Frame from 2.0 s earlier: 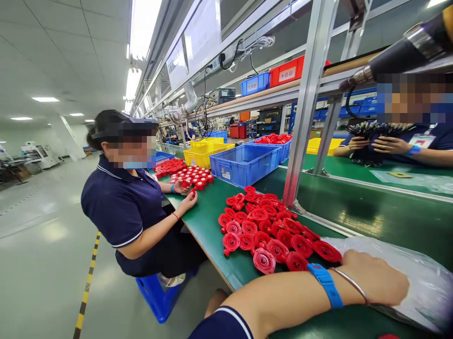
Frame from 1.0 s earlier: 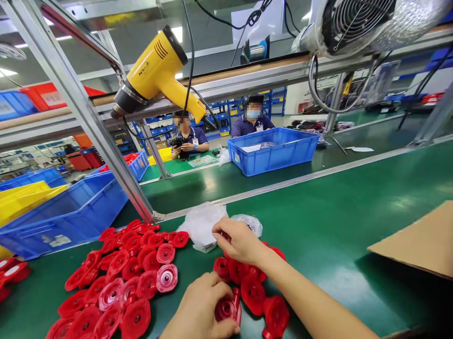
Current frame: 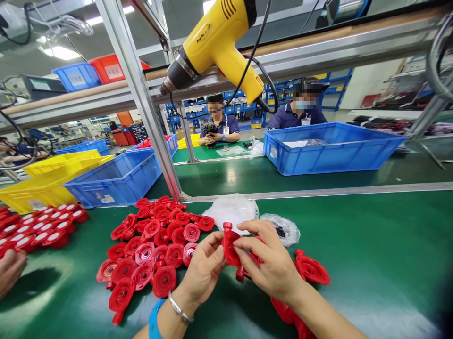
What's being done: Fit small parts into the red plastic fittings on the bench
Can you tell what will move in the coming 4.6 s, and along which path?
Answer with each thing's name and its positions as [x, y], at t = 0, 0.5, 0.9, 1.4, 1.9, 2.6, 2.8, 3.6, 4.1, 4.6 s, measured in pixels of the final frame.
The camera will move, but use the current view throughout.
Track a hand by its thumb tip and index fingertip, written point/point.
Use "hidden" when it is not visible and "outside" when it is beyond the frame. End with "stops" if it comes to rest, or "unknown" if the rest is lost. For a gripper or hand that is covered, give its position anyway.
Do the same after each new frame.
red plastic fitting: [231, 247] [233, 246] [238, 251] [240, 244] [237, 247] [233, 252] [232, 252] [225, 250] [223, 250] [221, 246]
left hand: [228, 246]/[231, 236] [229, 247]/[231, 240] [233, 251]/[234, 243] [230, 244]/[229, 231] [227, 244]/[229, 236] [227, 256]/[229, 238] [229, 256]/[231, 237] [227, 259]/[228, 239] [226, 259]/[226, 242] [226, 253]/[221, 244]
right hand: [243, 245]/[236, 247] [242, 243]/[235, 243] [235, 250]/[243, 246] [258, 221]/[257, 226] [268, 228]/[272, 232] [247, 241]/[244, 243] [241, 253]/[236, 257] [240, 253]/[235, 253] [244, 253]/[234, 250] [244, 254]/[228, 246]

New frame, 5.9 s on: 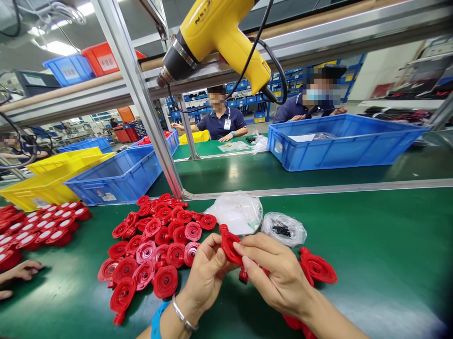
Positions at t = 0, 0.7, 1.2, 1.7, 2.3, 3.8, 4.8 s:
red plastic fitting: [231, 247] [237, 244] [232, 250] [213, 262] hidden hidden [196, 262]
left hand: [228, 248]/[227, 245] [229, 245]/[236, 238] [238, 244]/[236, 240] [215, 264]/[223, 254] [241, 262]/[238, 245] [251, 245]/[244, 241] [248, 254]/[244, 251]
right hand: [249, 254]/[231, 251] [244, 258]/[238, 227] [248, 255]/[231, 231] [253, 243]/[246, 227] [284, 223]/[279, 224] [273, 224]/[279, 227] [257, 249]/[255, 253]

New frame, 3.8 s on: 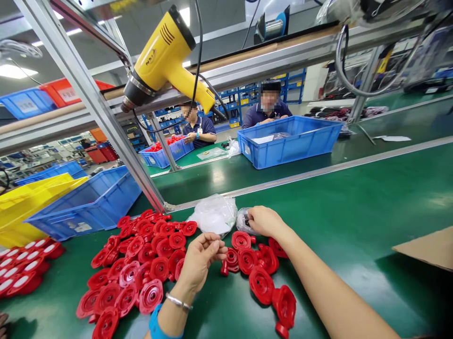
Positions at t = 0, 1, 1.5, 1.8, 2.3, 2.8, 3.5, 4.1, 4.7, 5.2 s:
left hand: [222, 242]/[218, 240] [218, 250]/[216, 248] [215, 245]/[213, 244] [214, 245]/[212, 245] [214, 252]/[210, 244] [211, 253]/[207, 247] [211, 251]/[205, 245] [209, 247]/[202, 247] [208, 246]/[201, 245] [233, 274]/[231, 253]
right hand: [246, 220]/[252, 221] [224, 244]/[222, 248] [221, 245]/[218, 252] [221, 246]/[216, 251] [219, 250]/[215, 251] [219, 250]/[212, 251] [217, 251]/[207, 251] [216, 246]/[207, 247] [216, 243]/[209, 242] [226, 228]/[222, 232]

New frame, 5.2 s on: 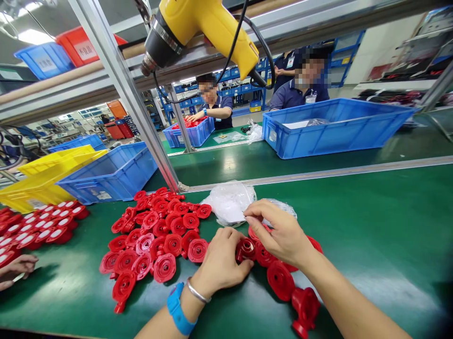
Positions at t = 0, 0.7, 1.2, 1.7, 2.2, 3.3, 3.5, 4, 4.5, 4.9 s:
red plastic fitting: [246, 250] [235, 228] [236, 232] [235, 233] [231, 229] [230, 226] [233, 225] [227, 239] [161, 238] hidden
left hand: [249, 263]/[248, 242] [232, 232]/[230, 212] [233, 237]/[236, 217] [233, 238]/[237, 219] [231, 232]/[234, 220] [227, 232]/[231, 221] [223, 222]/[233, 221] [234, 242]/[233, 235] [162, 234]/[164, 227] [209, 212]/[209, 204]
right hand: [251, 217]/[247, 221] [245, 225]/[240, 225] [246, 228]/[239, 229] [244, 227]/[237, 231] [243, 229]/[232, 226] [235, 247]/[236, 209] [235, 240]/[236, 207] [236, 247]/[234, 209] [281, 204]/[278, 203] [271, 215]/[271, 215]

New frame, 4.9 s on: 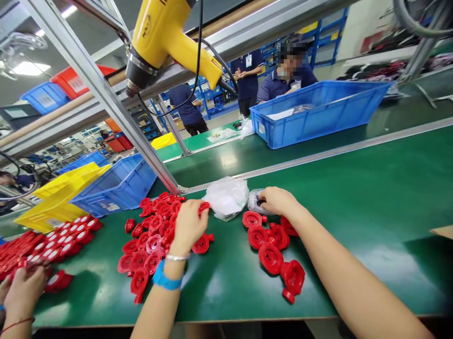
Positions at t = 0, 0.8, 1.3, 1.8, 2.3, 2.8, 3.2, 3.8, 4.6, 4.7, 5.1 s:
small black insert: hidden hidden [224, 218] hidden hidden hidden hidden hidden [216, 227] stops
left hand: [204, 209]/[205, 202] [231, 196]/[229, 196] [220, 220]/[219, 220] [214, 231]/[221, 234] [217, 230]/[220, 233] [219, 233]/[222, 236] [216, 231]/[220, 235] [216, 232]/[220, 234] [216, 230]/[218, 231] [216, 230]/[218, 232] [214, 223]/[221, 231]
right hand: [262, 204]/[262, 205] [267, 191]/[263, 193] [230, 219]/[228, 222] [223, 229]/[215, 230] [224, 229]/[214, 228] [224, 230]/[213, 231] [224, 228]/[211, 227] [224, 229]/[213, 227] [224, 229]/[217, 228] stops

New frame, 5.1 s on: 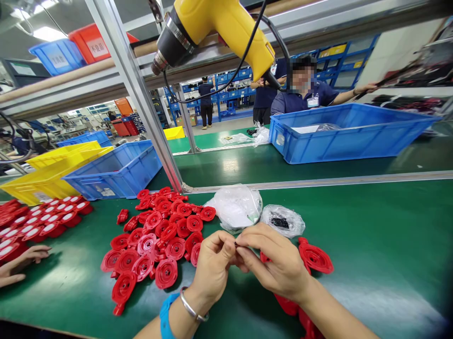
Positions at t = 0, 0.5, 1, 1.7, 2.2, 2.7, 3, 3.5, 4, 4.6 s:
red plastic fitting: hidden hidden [273, 263] [249, 248] [249, 250] [256, 254] [256, 255] [254, 263] [258, 270] [241, 246]
small black insert: [236, 245] hidden hidden [248, 242] [248, 245] hidden hidden hidden hidden hidden
left hand: [233, 240]/[237, 250] [239, 237]/[244, 250] [268, 271]/[277, 260] [245, 261]/[244, 242] [244, 264]/[245, 244] [252, 267]/[251, 240] [251, 267]/[251, 239] [253, 287]/[247, 240] [256, 292]/[257, 258] [238, 259]/[228, 232]
right hand: [245, 247]/[239, 246] [251, 238]/[248, 242] [278, 216]/[277, 219] [255, 243]/[252, 245] [255, 247]/[249, 249] [260, 249]/[260, 248] [253, 250]/[258, 242] [251, 244]/[255, 250] [249, 254]/[257, 257] [259, 249]/[241, 241]

